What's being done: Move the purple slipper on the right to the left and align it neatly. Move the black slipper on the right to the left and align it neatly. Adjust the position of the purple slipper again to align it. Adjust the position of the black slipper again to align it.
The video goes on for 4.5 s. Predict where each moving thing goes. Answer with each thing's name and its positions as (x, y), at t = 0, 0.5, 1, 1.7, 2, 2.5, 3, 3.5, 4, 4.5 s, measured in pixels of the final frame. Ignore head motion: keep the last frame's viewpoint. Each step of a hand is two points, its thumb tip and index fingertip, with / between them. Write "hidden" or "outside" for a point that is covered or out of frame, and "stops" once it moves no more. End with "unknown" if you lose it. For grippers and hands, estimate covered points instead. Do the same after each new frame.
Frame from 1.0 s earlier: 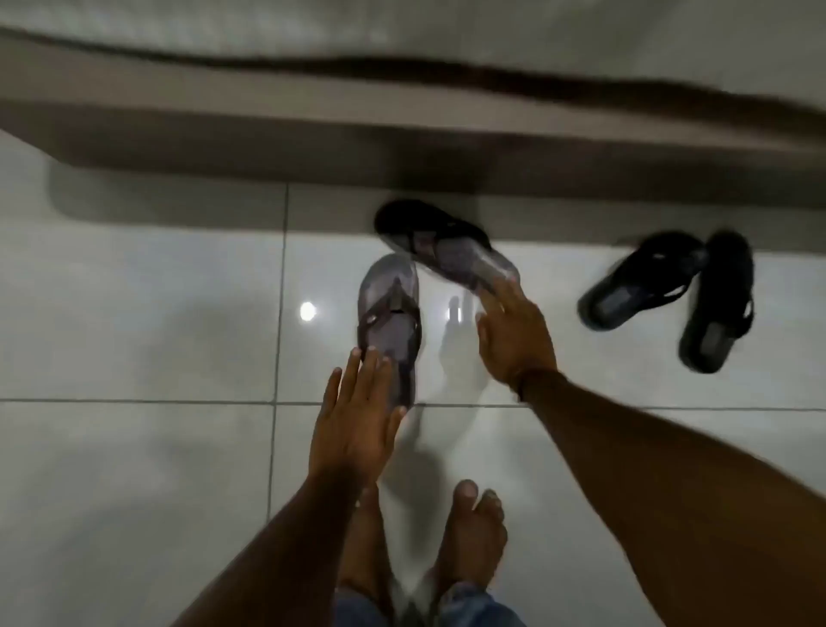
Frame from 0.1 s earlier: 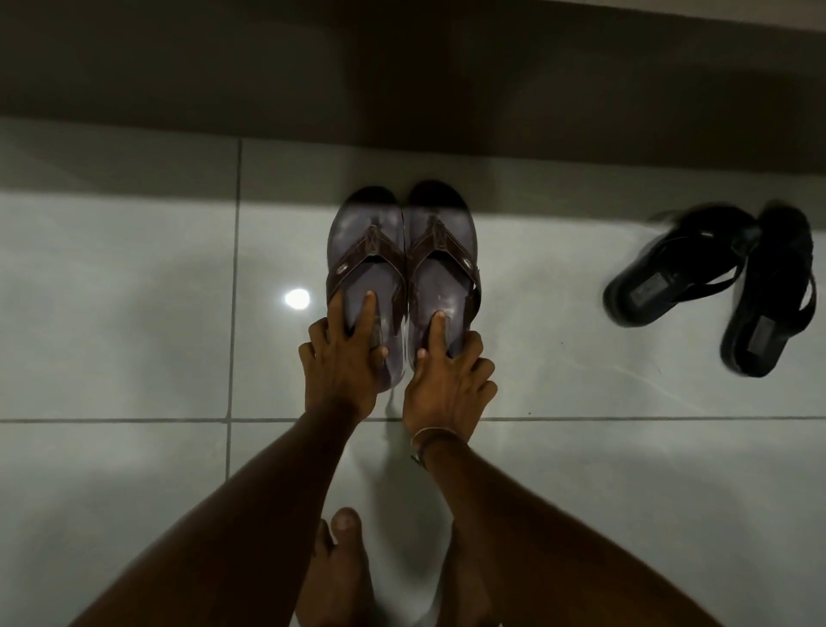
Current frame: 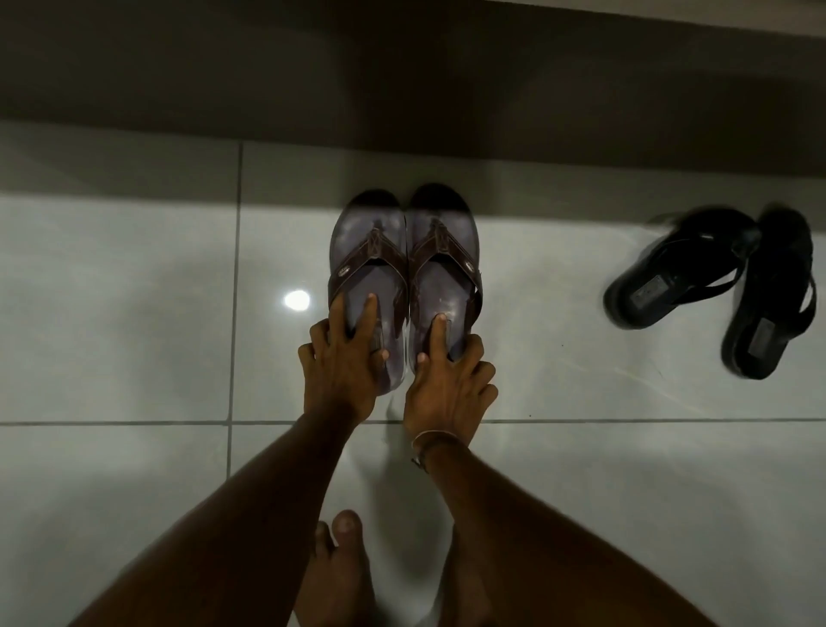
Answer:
purple slipper with brown straps: (369, 287) (357, 288) (357, 288) (357, 288) (357, 288) (357, 288) (357, 294) (349, 311) stops
purple slipper with brown straps: (443, 279) (442, 283) (442, 283) (442, 283) (442, 283) (442, 283) (431, 295) (424, 310) stops
black slipper: (680, 268) (680, 268) (704, 257) (709, 279) stops
black slipper: (770, 292) (770, 292) (789, 288) (767, 291) stops
left hand: (387, 350)/(367, 298) (381, 357)/(377, 342) (684, 296)/(703, 260) (742, 338)/(717, 279) (723, 361)/(712, 328) (358, 389)/(334, 358) (358, 373)/(337, 322) (349, 393)/(329, 337) (348, 398)/(329, 341) (445, 409)/(430, 370)
right hand: (420, 358)/(448, 320) (594, 404)/(613, 375) (766, 341)/(796, 318) (754, 350)/(782, 316) (775, 365)/(800, 341) (465, 356)/(471, 325) (442, 363)/(448, 317) (430, 375)/(441, 331) (430, 377)/(440, 333) (576, 402)/(594, 368)

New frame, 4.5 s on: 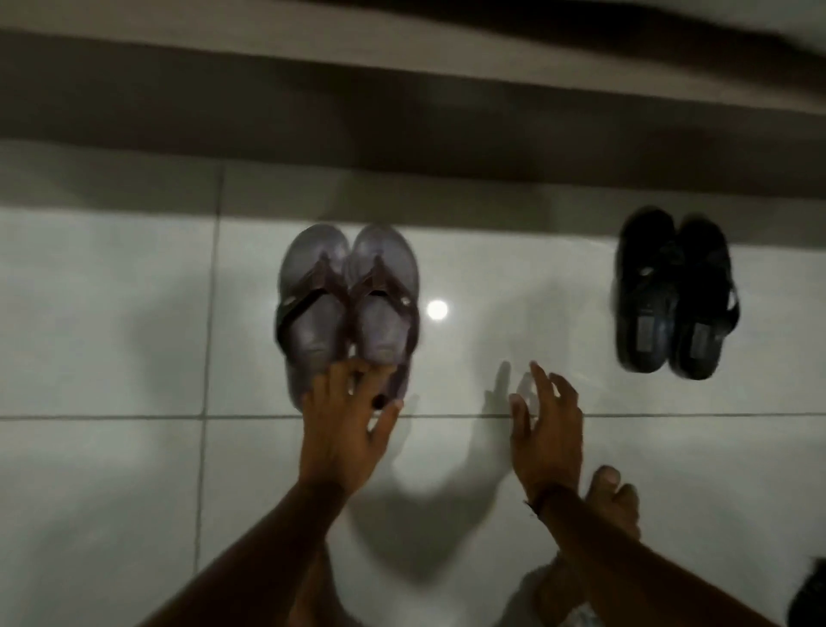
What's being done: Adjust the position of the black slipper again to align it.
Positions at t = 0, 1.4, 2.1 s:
black slipper: (647, 290) (603, 321) (610, 324)
black slipper: (703, 297) (657, 328) (667, 328)
left hand: (398, 400)/(386, 366) (617, 379)/(606, 333) (623, 375)/(607, 336)
right hand: (520, 395)/(537, 365) (674, 388)/(675, 358) (691, 380)/(689, 350)

